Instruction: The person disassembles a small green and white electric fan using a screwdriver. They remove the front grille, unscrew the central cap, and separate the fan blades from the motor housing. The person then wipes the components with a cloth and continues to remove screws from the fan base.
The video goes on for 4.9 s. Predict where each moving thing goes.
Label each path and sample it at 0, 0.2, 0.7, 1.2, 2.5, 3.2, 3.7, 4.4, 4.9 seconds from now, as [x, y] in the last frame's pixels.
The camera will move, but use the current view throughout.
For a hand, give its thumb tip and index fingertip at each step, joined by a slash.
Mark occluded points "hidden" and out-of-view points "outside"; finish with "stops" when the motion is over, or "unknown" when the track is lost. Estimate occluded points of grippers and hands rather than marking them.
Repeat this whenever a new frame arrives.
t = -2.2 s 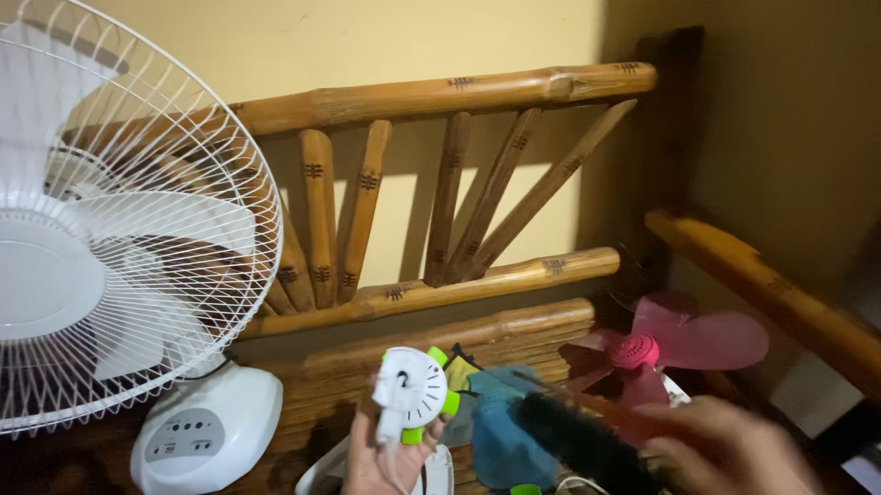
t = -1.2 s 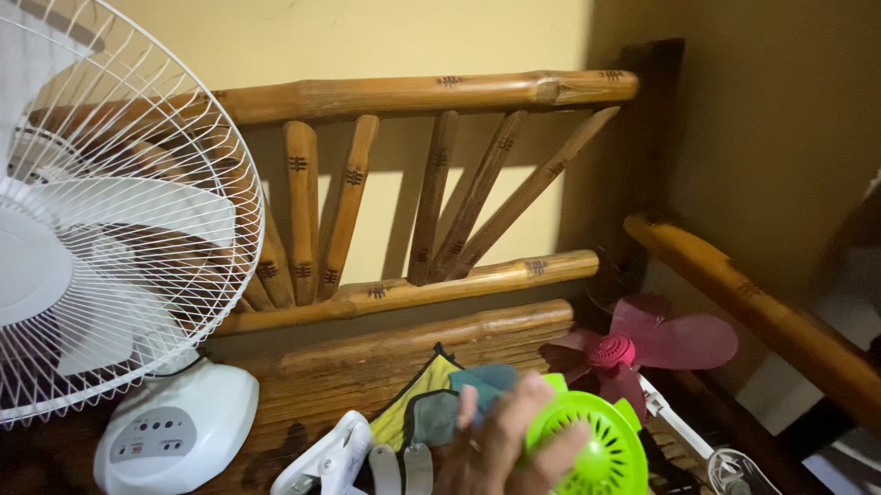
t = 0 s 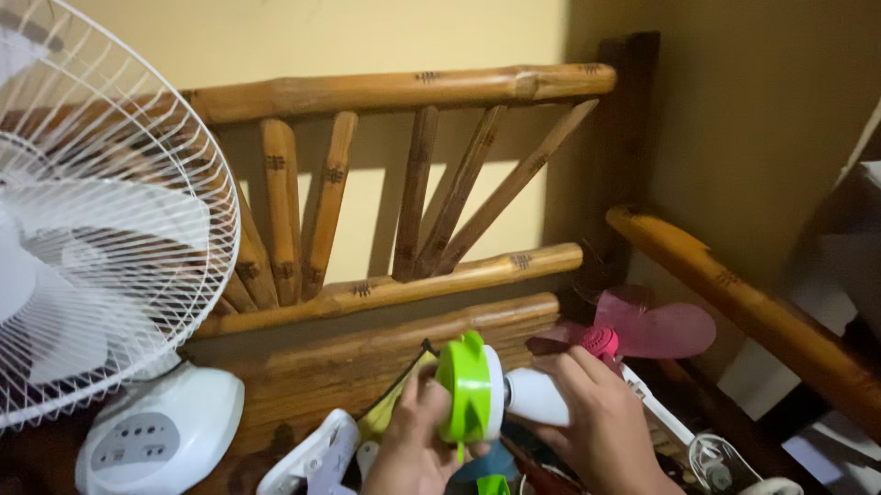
green and white fan motor housing: [475, 392] [450, 396] [308, 396] [339, 378] [392, 419] [348, 444] [431, 452] outside outside
grey and yellow cloth: [395, 400] [395, 400] [395, 400] hidden outside outside outside hidden hidden
white fan clip base: [314, 458] [314, 458] [314, 458] [314, 458] [314, 458] [314, 458] [314, 458] [314, 458] outside
orange-handled screwdriver: hidden [538, 464] [538, 464] [538, 464] [538, 464] hidden hidden hidden [580, 450]
left hand: [443, 374]/[457, 356] [411, 366]/[448, 366] [282, 383]/[317, 372] [321, 371]/[353, 359] [378, 374]/[382, 362] [328, 382]/[333, 353] [408, 426]/[410, 409] outside/[386, 484] [337, 478]/[308, 444]
right hand: [532, 433]/[539, 369] [521, 404]/[536, 337] [490, 410]/[494, 387] [439, 421]/[428, 413] [633, 362]/[624, 364] [626, 376]/[614, 368] [565, 452]/[541, 410] [534, 481]/[530, 454] [591, 478]/[595, 464]

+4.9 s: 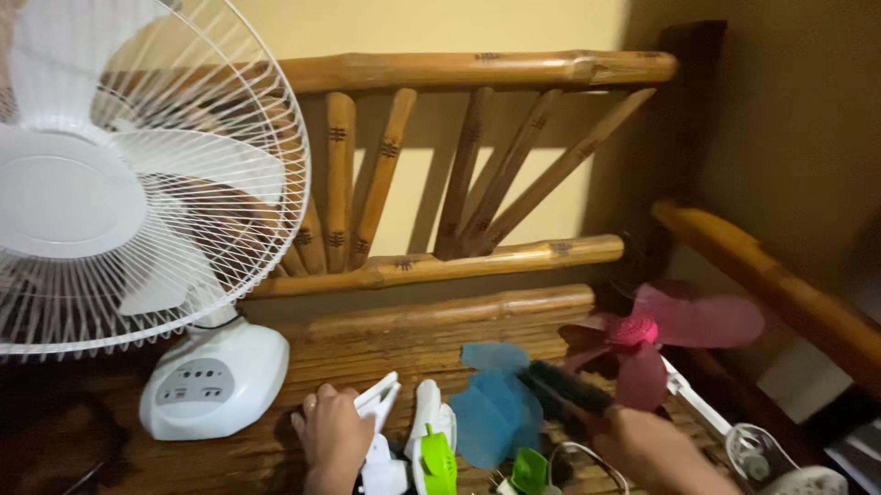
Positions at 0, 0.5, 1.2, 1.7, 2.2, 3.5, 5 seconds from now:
white fan clip base: [374, 404] [346, 354] [475, 343] [406, 334] [411, 338] [430, 339] [417, 327]
orange-handled screwdriver: [595, 421] [568, 377] [572, 309] [564, 384] [550, 397] [578, 399] [571, 371]
left hand: [372, 421]/[347, 390] [324, 348]/[312, 350] [463, 347]/[401, 344] [419, 347]/[378, 315] [424, 356]/[384, 319] [451, 365]/[382, 317] [440, 343]/[374, 310]
right hand: [605, 441]/[610, 431] [621, 437]/[609, 390] [569, 388]/[582, 353] [616, 417]/[605, 378] [624, 398]/[630, 389] [643, 445]/[628, 400] [653, 360]/[647, 387]

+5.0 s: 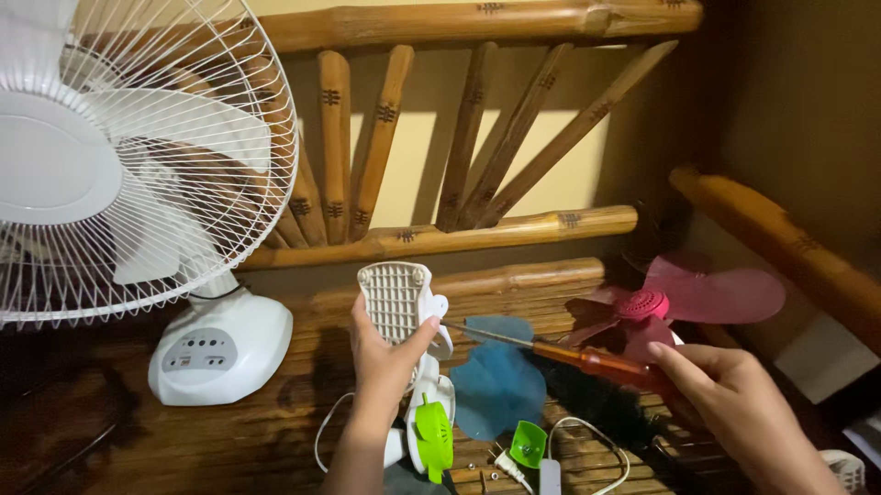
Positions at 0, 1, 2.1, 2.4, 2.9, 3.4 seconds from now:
white fan clip base: [401, 307] [415, 328] [414, 328] [406, 337] [401, 329] [416, 335]
orange-handled screwdriver: [571, 356] [569, 379] [582, 371] [565, 372] [566, 366] [584, 358]
left hand: [434, 324]/[369, 289] [433, 335]/[396, 308] [441, 339]/[382, 312] [414, 328]/[396, 319] [427, 340]/[378, 312] [439, 343]/[397, 317]
right hand: [658, 347]/[651, 374] [653, 407]/[657, 384] [694, 357]/[719, 405] [639, 407]/[646, 365] [679, 364]/[688, 369] [700, 366]/[703, 294]

